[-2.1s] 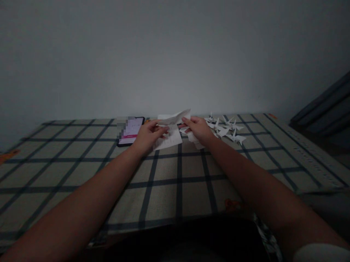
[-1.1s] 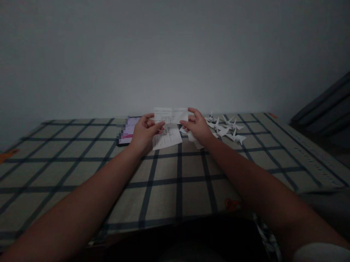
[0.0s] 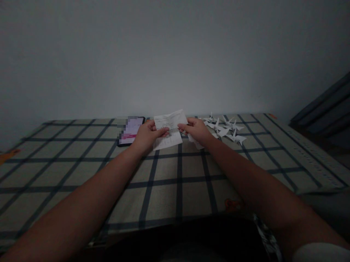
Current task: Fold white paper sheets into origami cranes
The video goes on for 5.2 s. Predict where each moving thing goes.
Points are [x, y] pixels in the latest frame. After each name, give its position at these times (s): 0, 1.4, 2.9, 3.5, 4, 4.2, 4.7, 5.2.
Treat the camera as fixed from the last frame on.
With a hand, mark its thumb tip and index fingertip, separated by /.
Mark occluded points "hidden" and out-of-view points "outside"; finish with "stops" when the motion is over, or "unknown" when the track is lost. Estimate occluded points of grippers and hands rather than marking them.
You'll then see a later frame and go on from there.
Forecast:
white origami paper sheet: [171, 121] [170, 123] [171, 128] [171, 128] [173, 131] [173, 131] [172, 131] [172, 134]
right hand: [177, 126]/[179, 128] [176, 130]/[178, 131] [175, 129]/[177, 131] [176, 130]/[179, 130] [174, 134]/[177, 133] [174, 133]/[179, 133] [175, 131]/[174, 122] [174, 132]/[175, 132]

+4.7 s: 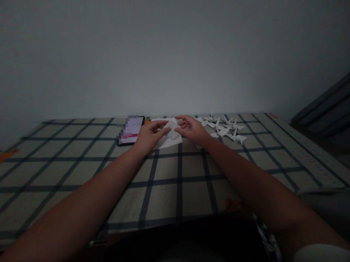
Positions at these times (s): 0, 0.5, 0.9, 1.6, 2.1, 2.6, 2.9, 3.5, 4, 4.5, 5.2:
left hand: [172, 129]/[170, 123] [173, 130]/[172, 129] [174, 131]/[172, 131] [168, 125]/[163, 126] [175, 133]/[174, 131] [174, 132]/[171, 131] [174, 132]/[171, 133] [173, 133]/[172, 133] [174, 134]/[171, 135] [174, 133]/[171, 135] [173, 132]/[172, 131]
right hand: [175, 131]/[174, 121] [174, 132]/[175, 131] [174, 132]/[175, 133] [174, 129]/[175, 128] [174, 130]/[176, 131] [175, 130]/[175, 125] [176, 129]/[177, 130] stops

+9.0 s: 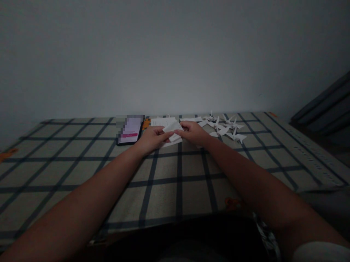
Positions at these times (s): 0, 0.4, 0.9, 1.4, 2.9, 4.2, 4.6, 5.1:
left hand: [174, 133]/[168, 140] [173, 130]/[171, 136] [172, 129]/[171, 133] [174, 135]/[169, 139] [170, 126]/[169, 132] stops
right hand: [175, 132]/[181, 134] [175, 132]/[180, 134] [175, 133]/[182, 135] [176, 133]/[179, 134] [174, 133]/[173, 119] [173, 134]/[171, 121] [173, 136]/[172, 122] [175, 130]/[172, 126]

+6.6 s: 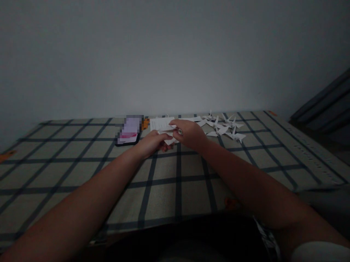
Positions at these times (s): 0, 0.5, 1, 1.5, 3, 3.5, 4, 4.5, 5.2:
left hand: [172, 138]/[174, 138] [171, 136]/[171, 136] [168, 135]/[169, 132] [171, 136]/[172, 133] [172, 136]/[171, 136] [174, 136]/[174, 137] [173, 137]/[175, 137] [174, 136]/[173, 135] [173, 136]/[174, 134]
right hand: [174, 131]/[169, 127] [171, 132]/[168, 126] [176, 139]/[167, 133] [175, 136]/[173, 134] [172, 133]/[167, 128] [172, 133]/[166, 126] stops

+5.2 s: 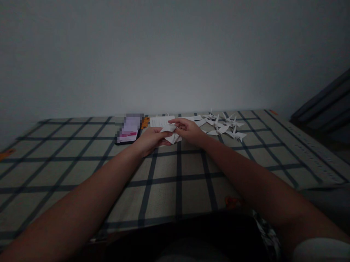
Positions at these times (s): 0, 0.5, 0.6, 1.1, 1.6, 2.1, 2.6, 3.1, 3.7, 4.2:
white origami paper sheet: [171, 132] [169, 128] [168, 126] [168, 128] [168, 128] [171, 135] [172, 136] [170, 138] [172, 140] [172, 141]
left hand: [174, 135]/[174, 133] [173, 130]/[172, 129] [171, 128]/[169, 128] [171, 130]/[167, 133] [171, 127]/[166, 131] [172, 132]/[168, 135] [174, 135]/[171, 139] [174, 129]/[171, 130] [170, 128]/[170, 131] [171, 128]/[169, 134]
right hand: [172, 130]/[167, 123] [172, 127]/[171, 120] [171, 128]/[174, 130] [169, 132]/[174, 137] [169, 136]/[174, 140] [172, 130]/[170, 125] [174, 128]/[172, 129] [172, 131]/[172, 133] stops

